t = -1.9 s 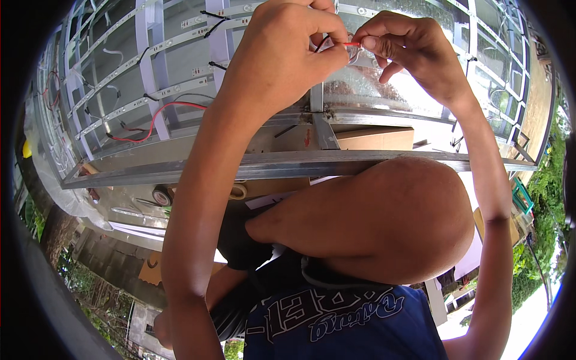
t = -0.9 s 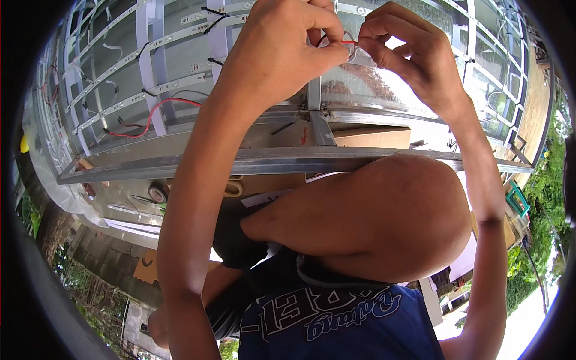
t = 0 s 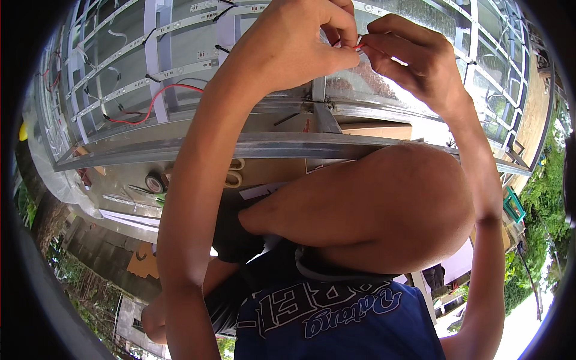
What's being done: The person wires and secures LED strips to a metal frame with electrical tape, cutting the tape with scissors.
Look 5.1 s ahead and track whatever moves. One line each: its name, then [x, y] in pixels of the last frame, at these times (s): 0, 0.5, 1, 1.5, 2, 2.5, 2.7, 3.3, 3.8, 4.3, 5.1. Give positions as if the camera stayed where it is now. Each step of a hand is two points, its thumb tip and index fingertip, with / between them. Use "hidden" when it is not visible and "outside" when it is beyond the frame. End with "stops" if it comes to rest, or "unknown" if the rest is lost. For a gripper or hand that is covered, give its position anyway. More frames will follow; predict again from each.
black electrical tape roll: [156, 183] [156, 183] [156, 183] [156, 183] [156, 183] [156, 183] [156, 183] [163, 168] [139, 187] [136, 251] [147, 203]
red and black wire: [189, 87] [188, 91] [183, 96] [175, 110] [170, 121] [119, 187] [118, 177] [99, 212] stops
left hand: [352, 58]/[349, 46] [346, 53]/[344, 40] [352, 52]/[348, 42] [340, 42]/[337, 32] [338, 42]/[342, 31] [349, 51]/[343, 44] [357, 46]/[356, 38] [175, 174]/[165, 167] [156, 191]/[153, 184] [163, 255]/[152, 242] [162, 191]/[154, 190]
right hand: [371, 56]/[367, 40] [368, 55]/[362, 39] [373, 51]/[371, 37] [373, 37]/[368, 29] [358, 42]/[353, 34] [360, 37]/[359, 30] [385, 23]/[379, 19] [386, 27]/[386, 10] unknown

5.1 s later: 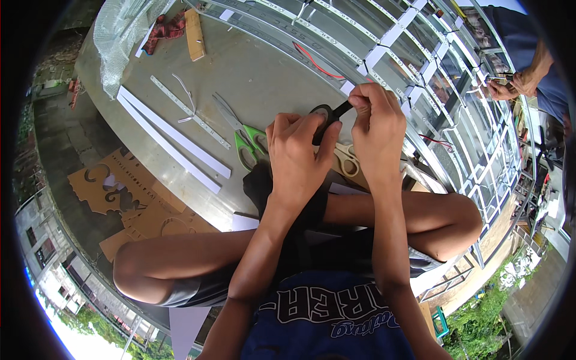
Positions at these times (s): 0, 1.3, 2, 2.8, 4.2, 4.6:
black electrical tape roll: [320, 124] [294, 106] [298, 102] [298, 102] [309, 80] [301, 96]
cream-handled scissors: [343, 156] [343, 156] [369, 155] [361, 139] [352, 36] [355, 40]
black tape strip: [343, 108] [331, 84] [334, 83] [337, 82] [340, 76] [340, 76]
left hand: [332, 130]/[322, 122] [313, 103]/[307, 95] [316, 97]/[313, 93] [317, 98]/[316, 95] [328, 73]/[317, 57] [308, 89]/[301, 78]
right hand: [356, 102]/[355, 98] [355, 118]/[357, 108] [370, 182]/[381, 173] [356, 169]/[371, 158] [338, 51]/[353, 58] [333, 65]/[366, 67]

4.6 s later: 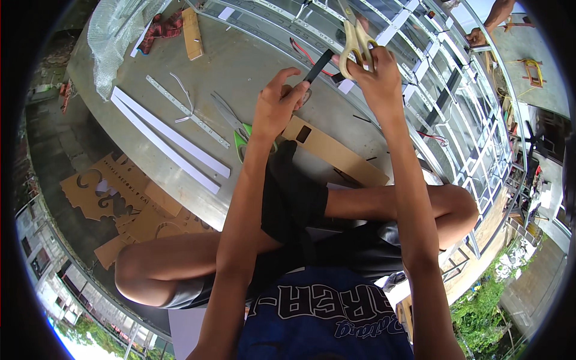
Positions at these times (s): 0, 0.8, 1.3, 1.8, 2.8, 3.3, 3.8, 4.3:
black electrical tape roll: [301, 94] [284, 86] [284, 85] [274, 92] [276, 97] stops
cream-handled scissors: [355, 40] [339, 120] [340, 119] [337, 129] [320, 149] [351, 162] stops
red and black wire: [423, 134] [423, 134] [423, 134] [423, 134] [423, 134] [423, 134] [398, 97] [409, 100]
black tape strip: [319, 67] [323, 64] [322, 64] [319, 62] [292, 55] [343, 35] [427, 129] [425, 129]
white wire: hidden hidden hidden hidden [447, 123] [447, 123] [437, 126] [433, 141]
left hand: [307, 87]/[299, 76] [302, 81]/[302, 78] [302, 80]/[302, 78] [281, 91]/[277, 80] [281, 60]/[281, 62] [331, 27]/[320, 26] [431, 134]/[434, 128] [427, 133]/[431, 130]
right hand: [333, 63]/[363, 65] [332, 143]/[358, 144] [331, 141]/[355, 140] [333, 157]/[350, 149] [328, 179]/[337, 164] [450, 139]/[446, 134] [432, 138]/[426, 140] [429, 137]/[426, 130]

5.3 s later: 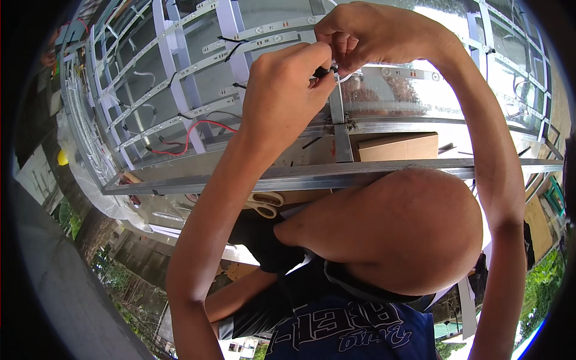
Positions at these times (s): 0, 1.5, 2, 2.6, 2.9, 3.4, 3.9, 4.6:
red and black wire: [225, 126] [226, 125] [216, 121] [222, 121] [227, 124] [237, 124] stops
black tape strip: [322, 71] [331, 69] [323, 75] [330, 102] [338, 106] [347, 111] stops
white wire: [347, 76] [348, 69] [344, 80] [353, 95] [356, 98] [356, 93] stops
left hand: [325, 72]/[323, 69] [323, 86]/[322, 77] [304, 93]/[308, 78] [315, 74]/[303, 85] [337, 97]/[319, 85] [345, 108]/[324, 86] [345, 105]/[324, 91] [342, 103]/[326, 102]
right hand: [342, 80]/[339, 65] [337, 58]/[325, 49] [346, 60]/[337, 49] [348, 68]/[341, 58] [350, 78]/[343, 65] [348, 85]/[337, 61] [352, 87]/[339, 60] [350, 80]/[344, 64]

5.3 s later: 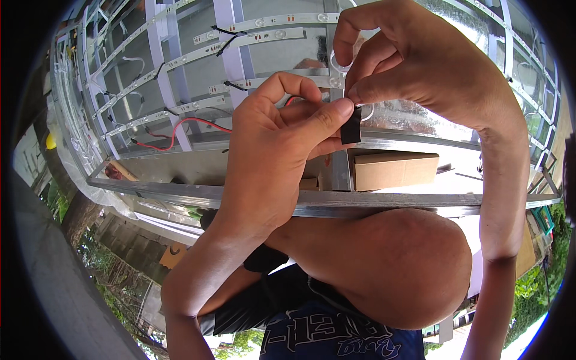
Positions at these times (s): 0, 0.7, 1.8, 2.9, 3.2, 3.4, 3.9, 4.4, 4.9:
red and black wire: [222, 128] [224, 128] [238, 125] stops
black tape strip: [352, 125] [345, 124] [369, 119] [361, 124] [360, 127] [360, 128] [361, 129] [361, 130] [361, 138]
white wire: [367, 111] [363, 108] [382, 111] [374, 112] [374, 115] [374, 117] [376, 117] [377, 119] [376, 125]
left hand: [344, 103]/[328, 99] [351, 117]/[329, 97] [365, 122]/[343, 98] [359, 125]/[340, 104] [359, 127]/[342, 104] [360, 128]/[343, 104] [361, 127]/[344, 106] [363, 128]/[346, 108] [364, 131]/[347, 111]
right hand: [366, 101]/[354, 73] [374, 85]/[367, 65] [389, 90]/[381, 71] [367, 93]/[357, 54] [372, 99]/[360, 65] [370, 97]/[357, 64] [370, 97]/[360, 65] [373, 94]/[369, 69] [377, 95]/[369, 75]

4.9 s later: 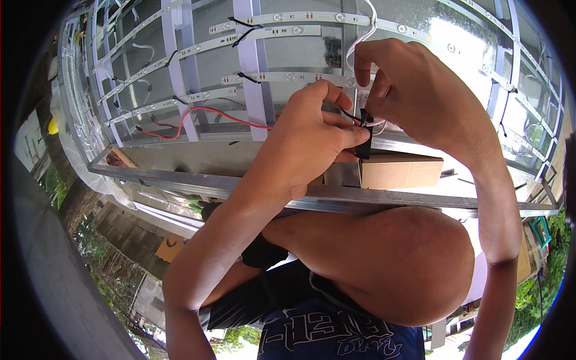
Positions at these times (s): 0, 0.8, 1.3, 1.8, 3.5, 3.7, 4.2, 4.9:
red and black wire: [245, 122] [248, 122] [249, 123] [244, 122] [225, 119] [225, 115] [219, 112] [232, 115]
black tape strip: [364, 137] [365, 141] [365, 144] [362, 141] [353, 100] [354, 96] [346, 104] [358, 69]
white wire: [379, 125] [379, 128] [378, 130] [377, 126] [367, 117] [372, 113] [374, 107] [378, 100]
left hand: [368, 130]/[352, 111] [372, 138]/[367, 128] [373, 138]/[367, 128] [362, 129]/[361, 115] [346, 100]/[345, 90] [345, 96]/[348, 86] [325, 97]/[351, 81] [359, 85]/[354, 74]
right hand: [381, 97]/[375, 78] [379, 106]/[373, 81] [377, 108]/[375, 85] [374, 115]/[374, 88] [366, 100]/[362, 74] [366, 97]/[357, 67] [367, 94]/[376, 38] [373, 85]/[373, 41]

